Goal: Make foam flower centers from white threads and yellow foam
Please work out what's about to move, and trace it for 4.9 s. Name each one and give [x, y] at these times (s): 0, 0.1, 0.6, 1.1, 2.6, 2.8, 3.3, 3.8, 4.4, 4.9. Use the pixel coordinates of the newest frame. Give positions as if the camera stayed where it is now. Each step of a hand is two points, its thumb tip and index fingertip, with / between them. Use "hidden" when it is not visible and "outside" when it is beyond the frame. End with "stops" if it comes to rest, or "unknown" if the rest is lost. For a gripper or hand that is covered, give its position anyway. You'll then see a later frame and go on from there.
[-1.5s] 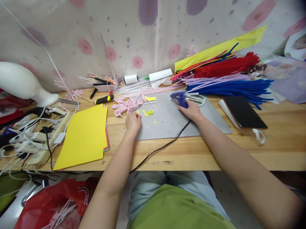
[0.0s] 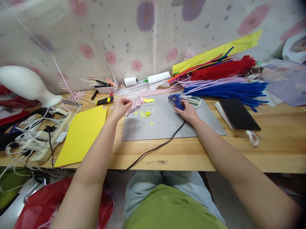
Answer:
left hand: [132, 103]/[132, 104] [140, 99]/[140, 100] [143, 109]/[144, 109] [148, 114]/[148, 114] [144, 111]/[146, 110] [142, 111]/[144, 109] [136, 111]/[138, 108] [136, 111]/[135, 106] [129, 110]/[123, 104] [141, 110]/[130, 98]
right hand: [174, 109]/[178, 102] [174, 109]/[177, 102] [174, 109]/[177, 103] [164, 115]/[164, 115] [158, 113]/[153, 103] [157, 113]/[153, 103] [156, 113]/[151, 104] [154, 111]/[151, 108] [140, 120]/[136, 115] [143, 112]/[142, 106]

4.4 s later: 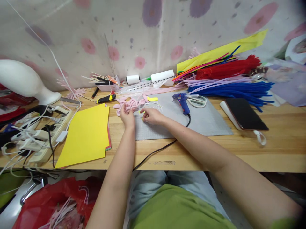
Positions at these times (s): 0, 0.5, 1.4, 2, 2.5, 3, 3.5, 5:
blue hot glue gun: [181, 99] [181, 99] [181, 99] [182, 99] [174, 105] [169, 109] [168, 109] [181, 99]
small yellow foam piece: [142, 116] [147, 111] [148, 107] [143, 113] [145, 113] [148, 113] [148, 113] [140, 110]
left hand: [132, 108]/[126, 102] [146, 109]/[135, 96] [148, 107]/[148, 111] [145, 111]/[146, 113] [147, 111]/[147, 114] [149, 111]/[149, 114] [148, 112]/[149, 114] [139, 105]/[140, 109]
right hand: [145, 119]/[140, 113] [148, 110]/[146, 104] [148, 106]/[150, 102] [179, 104]/[185, 103] [169, 111]/[171, 112] [165, 114]/[165, 113] [164, 114]/[164, 112] [175, 103]/[176, 105]

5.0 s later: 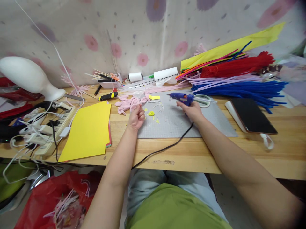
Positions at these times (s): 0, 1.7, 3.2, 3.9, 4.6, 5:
small yellow foam piece: [141, 108] hidden [158, 112] stops
right hand: [177, 102]/[179, 104] [158, 113]/[159, 114] [159, 113]/[161, 109] stops

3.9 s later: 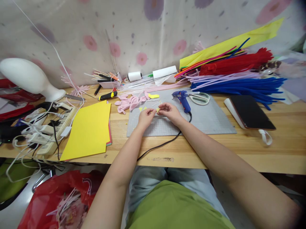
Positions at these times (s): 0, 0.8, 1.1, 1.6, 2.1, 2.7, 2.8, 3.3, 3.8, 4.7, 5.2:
right hand: [158, 113]/[159, 108] [158, 110]/[159, 108] [157, 111]/[159, 109] [157, 112]/[158, 109] [158, 111]/[157, 107] [155, 112]/[154, 109] [154, 111]/[153, 111] [157, 107]/[159, 111] [156, 108]/[157, 113] [154, 106]/[158, 110] [156, 104]/[159, 113]

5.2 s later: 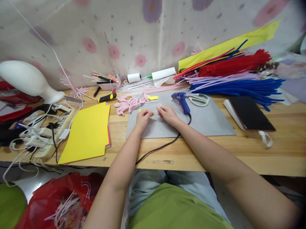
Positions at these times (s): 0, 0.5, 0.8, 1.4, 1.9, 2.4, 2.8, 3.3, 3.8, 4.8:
small yellow foam piece: [153, 113] [153, 113] [152, 114] [153, 114] [153, 114] [153, 114] [153, 114] [147, 110] [156, 111] [156, 112]
left hand: [153, 111]/[153, 115] [152, 111]/[153, 114] [151, 111]/[152, 114] [152, 111]/[152, 115] [152, 112]/[153, 115] [152, 112]/[153, 115] [152, 112]/[153, 115] [151, 109]/[149, 105] [156, 111]/[156, 110] [157, 111]/[156, 112]

